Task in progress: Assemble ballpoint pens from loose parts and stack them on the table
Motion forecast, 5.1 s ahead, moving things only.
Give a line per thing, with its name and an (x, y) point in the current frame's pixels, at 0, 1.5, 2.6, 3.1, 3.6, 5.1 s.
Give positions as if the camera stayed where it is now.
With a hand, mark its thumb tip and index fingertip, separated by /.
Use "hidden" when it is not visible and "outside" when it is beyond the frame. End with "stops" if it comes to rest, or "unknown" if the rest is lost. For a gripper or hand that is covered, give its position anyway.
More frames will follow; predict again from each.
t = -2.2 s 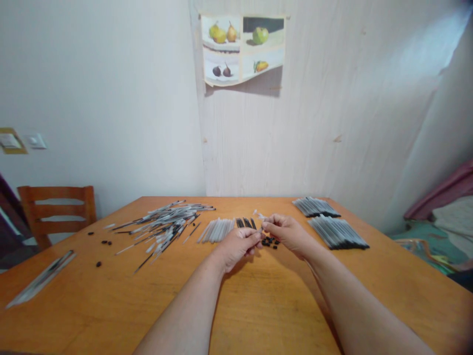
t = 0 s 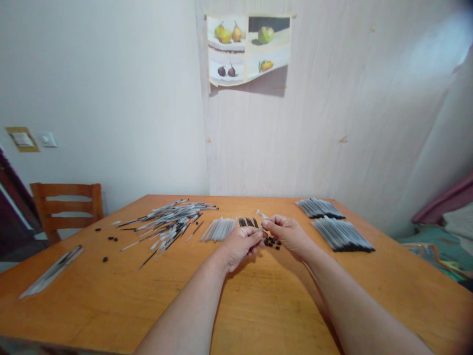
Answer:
clear ballpoint pen barrel: (256, 237) (261, 235) (247, 224) (245, 223) (244, 224) (237, 219)
small black end plug: hidden (270, 220) (250, 206) (246, 205) (244, 203) (223, 204)
translucent pen tip: hidden hidden hidden hidden (282, 218) (253, 236)
left hand: (265, 233)/(265, 241) (267, 238)/(262, 242) (252, 224)/(251, 226) (251, 223)/(249, 225) (250, 222)/(248, 225) (241, 215)/(238, 218)
right hand: (264, 222)/(266, 232) (270, 214)/(274, 225) (300, 221)/(298, 226) (296, 231)/(297, 234) (283, 219)/(279, 213) (256, 242)/(254, 242)

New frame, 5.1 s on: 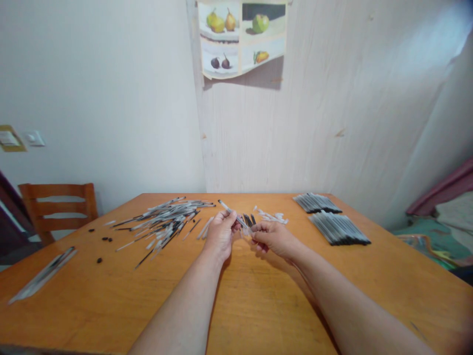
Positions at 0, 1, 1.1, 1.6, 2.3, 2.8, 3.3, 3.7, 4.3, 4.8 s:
clear ballpoint pen barrel: (234, 216) (236, 217) (237, 217) (237, 217) (238, 215) (239, 215) (252, 218) (258, 221) (300, 202) (349, 223)
small black end plug: (220, 201) (221, 205) (221, 206) (221, 205) (223, 201) (224, 200) (259, 205) hidden hidden hidden
left hand: (238, 212)/(235, 215) (241, 215)/(239, 218) (242, 214)/(239, 218) (244, 214)/(240, 218) (244, 215)/(241, 215) (243, 214)/(241, 214) (257, 224)/(258, 218) (251, 227)/(256, 224) (251, 224)/(251, 214) (250, 224)/(249, 216)
right hand: (253, 238)/(252, 238) (254, 230)/(255, 237) (254, 229)/(255, 236) (255, 230)/(256, 237) (253, 231)/(253, 236) (257, 223)/(259, 231) (267, 210)/(263, 209) (271, 220)/(271, 228) (319, 213)/(317, 218) (366, 230)/(362, 238)

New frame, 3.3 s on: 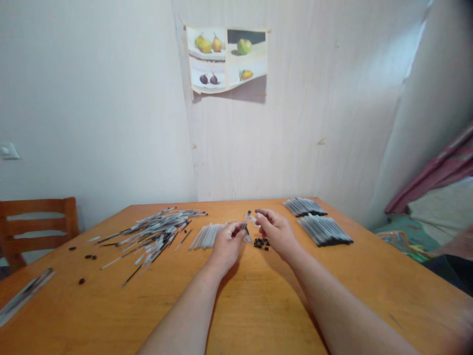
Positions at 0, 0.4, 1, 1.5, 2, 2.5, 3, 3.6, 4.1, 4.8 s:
clear ballpoint pen barrel: (243, 226) (249, 228) (288, 207) (334, 225) (335, 227) (336, 227) (337, 227) hidden hidden hidden
left hand: (248, 231)/(249, 226) (243, 234)/(247, 231) (243, 231)/(242, 222) (242, 231)/(241, 224) (242, 231)/(240, 226) (242, 231)/(240, 226) (241, 230)/(240, 226) (224, 222)/(225, 220) (205, 220)/(207, 217) (202, 218)/(204, 217)
right hand: (257, 217)/(254, 216) (262, 226)/(261, 234) (305, 217)/(304, 222) (349, 231)/(346, 238) (345, 236)/(343, 240) (347, 235)/(343, 242) (348, 231)/(342, 237) (308, 225)/(306, 231) (246, 240)/(246, 243) (225, 238)/(228, 238)

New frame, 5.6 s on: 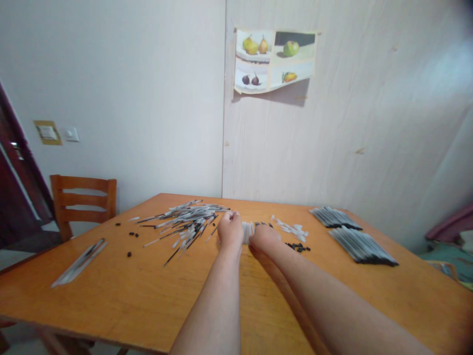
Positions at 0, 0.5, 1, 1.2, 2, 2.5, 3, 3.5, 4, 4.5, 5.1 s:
clear ballpoint pen barrel: hidden (260, 222) (248, 218) (248, 218) (249, 218) (256, 223) (273, 252) stops
black ink refill: hidden hidden hidden hidden hidden (283, 216) (307, 224) (304, 223) (300, 226) (294, 231) (276, 252)
left hand: (238, 213)/(239, 213) (260, 229)/(267, 221) (253, 219)/(253, 218) (252, 219)/(252, 218) (252, 219)/(252, 220) (263, 223)/(266, 223) (281, 237)/(285, 239) (293, 249)/(294, 250) (294, 249)/(293, 250) (293, 247)/(292, 249) (290, 242)/(286, 247)
right hand: (253, 240)/(256, 237) (267, 224)/(270, 229) (279, 236)/(280, 237) (278, 241)/(279, 240) (273, 238)/(276, 239) (289, 221)/(282, 219) (317, 210)/(313, 213) (318, 210)/(317, 206) (312, 212)/(310, 209) (306, 217)/(306, 212) (289, 228)/(286, 240)

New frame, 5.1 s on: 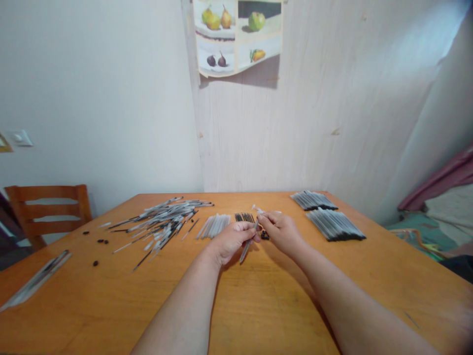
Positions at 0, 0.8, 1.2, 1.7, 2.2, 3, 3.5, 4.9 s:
small black end plug: hidden (285, 234) (284, 233) (271, 219) (266, 223) (265, 226) (266, 225) hidden
right hand: (260, 218)/(258, 229) (291, 223)/(291, 227) (288, 236)/(287, 236) (274, 222)/(273, 221) (271, 225)/(266, 223) (270, 229)/(265, 227) (267, 226)/(267, 229) (265, 222)/(267, 232)

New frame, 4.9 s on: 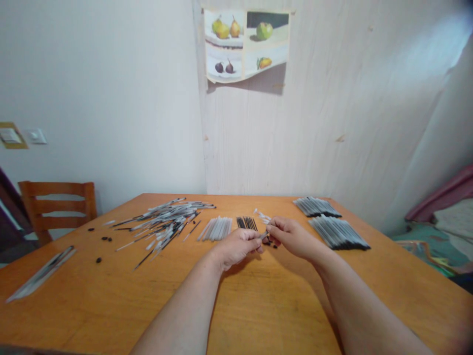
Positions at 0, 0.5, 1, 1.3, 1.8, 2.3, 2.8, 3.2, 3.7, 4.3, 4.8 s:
clear ballpoint pen barrel: (255, 243) (255, 241) (254, 240) (255, 240) (258, 236) (258, 234) (253, 230) (248, 221) (248, 221) (238, 219) (233, 217)
small black end plug: hidden hidden hidden hidden hidden hidden (263, 217) (256, 208) (255, 207) (233, 198) (220, 202)
translucent pen tip: hidden hidden hidden hidden hidden hidden hidden hidden (284, 228) (273, 224) (254, 235)
left hand: (266, 243)/(269, 244) (265, 244)/(267, 248) (265, 243)/(265, 247) (265, 241)/(265, 246) (264, 237)/(262, 244) (262, 240)/(257, 243) (258, 234)/(254, 237) (251, 227)/(250, 229) (251, 226)/(249, 229) (244, 216)/(242, 218) (236, 211)/(234, 216)
right hand: (266, 227)/(269, 237) (265, 227)/(270, 239) (264, 226)/(274, 237) (265, 228)/(268, 236) (270, 219)/(275, 226) (268, 218)/(273, 226) (281, 210)/(279, 217) (289, 225)/(283, 224) (288, 235)/(285, 235) (272, 225)/(273, 230) (253, 236)/(254, 240)

